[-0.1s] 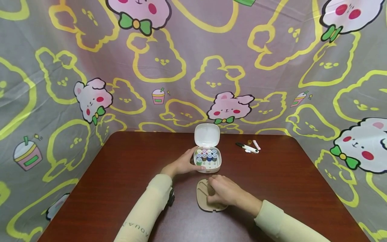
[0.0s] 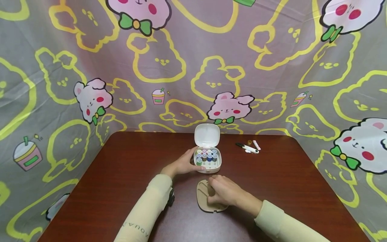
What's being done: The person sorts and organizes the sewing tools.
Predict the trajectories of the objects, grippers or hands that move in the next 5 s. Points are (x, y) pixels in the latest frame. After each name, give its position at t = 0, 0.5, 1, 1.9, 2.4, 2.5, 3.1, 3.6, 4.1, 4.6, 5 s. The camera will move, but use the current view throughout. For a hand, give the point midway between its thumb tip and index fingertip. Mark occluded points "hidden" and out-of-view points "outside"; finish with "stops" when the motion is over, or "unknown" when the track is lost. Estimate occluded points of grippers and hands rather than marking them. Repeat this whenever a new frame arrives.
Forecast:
tan insert tray: (210, 196) (210, 193) (211, 184) (210, 168) (208, 160) (208, 159) (207, 156) stops
right hand: (211, 195) (211, 194) (214, 184) (214, 168) (212, 159) (212, 158) (212, 156) (210, 156) (209, 158) stops

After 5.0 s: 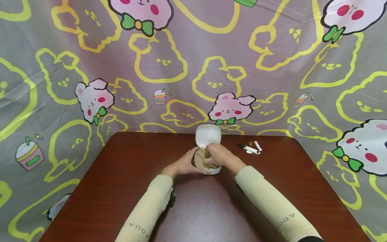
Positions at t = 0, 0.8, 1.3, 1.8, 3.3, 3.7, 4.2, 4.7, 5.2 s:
right hand: (208, 161) (212, 162) (217, 165) (227, 158) (249, 146) (250, 147) (248, 152) stops

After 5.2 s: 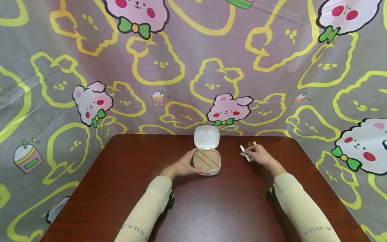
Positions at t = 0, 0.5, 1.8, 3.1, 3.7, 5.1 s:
white thread snips with black cap: (244, 151) (236, 152) (217, 160) (209, 159) stops
right hand: (244, 153) (237, 153) (220, 162) (213, 164) (211, 163) (216, 163)

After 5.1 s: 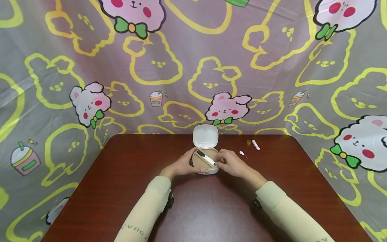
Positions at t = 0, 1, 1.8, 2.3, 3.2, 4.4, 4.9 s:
pale pink needle tube: (256, 145) hidden (254, 143) (254, 145) (238, 147) (209, 153) (209, 154)
right hand: (215, 162) (248, 140) (257, 144) (256, 148) (243, 147) (212, 157) (212, 155)

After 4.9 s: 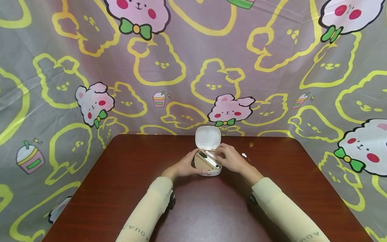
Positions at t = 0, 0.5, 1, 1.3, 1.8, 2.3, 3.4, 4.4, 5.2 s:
gold thimble: (252, 145) (252, 145) (252, 145) (252, 145) (249, 146) (246, 151) (218, 152) stops
right hand: (215, 156) (228, 146) (246, 143) (251, 144) (248, 148) (245, 151) (216, 154) (235, 151) (244, 156)

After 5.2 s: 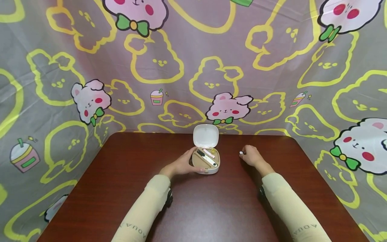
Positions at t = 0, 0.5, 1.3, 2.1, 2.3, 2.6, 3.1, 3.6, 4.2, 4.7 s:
small white needle threader: (241, 153) (240, 155) (220, 155) (207, 159) (203, 160) (198, 161) stops
right hand: (242, 154) (240, 157) (220, 156) (199, 159) (198, 158) (202, 156) (217, 145) (220, 140) (219, 134) (217, 134)

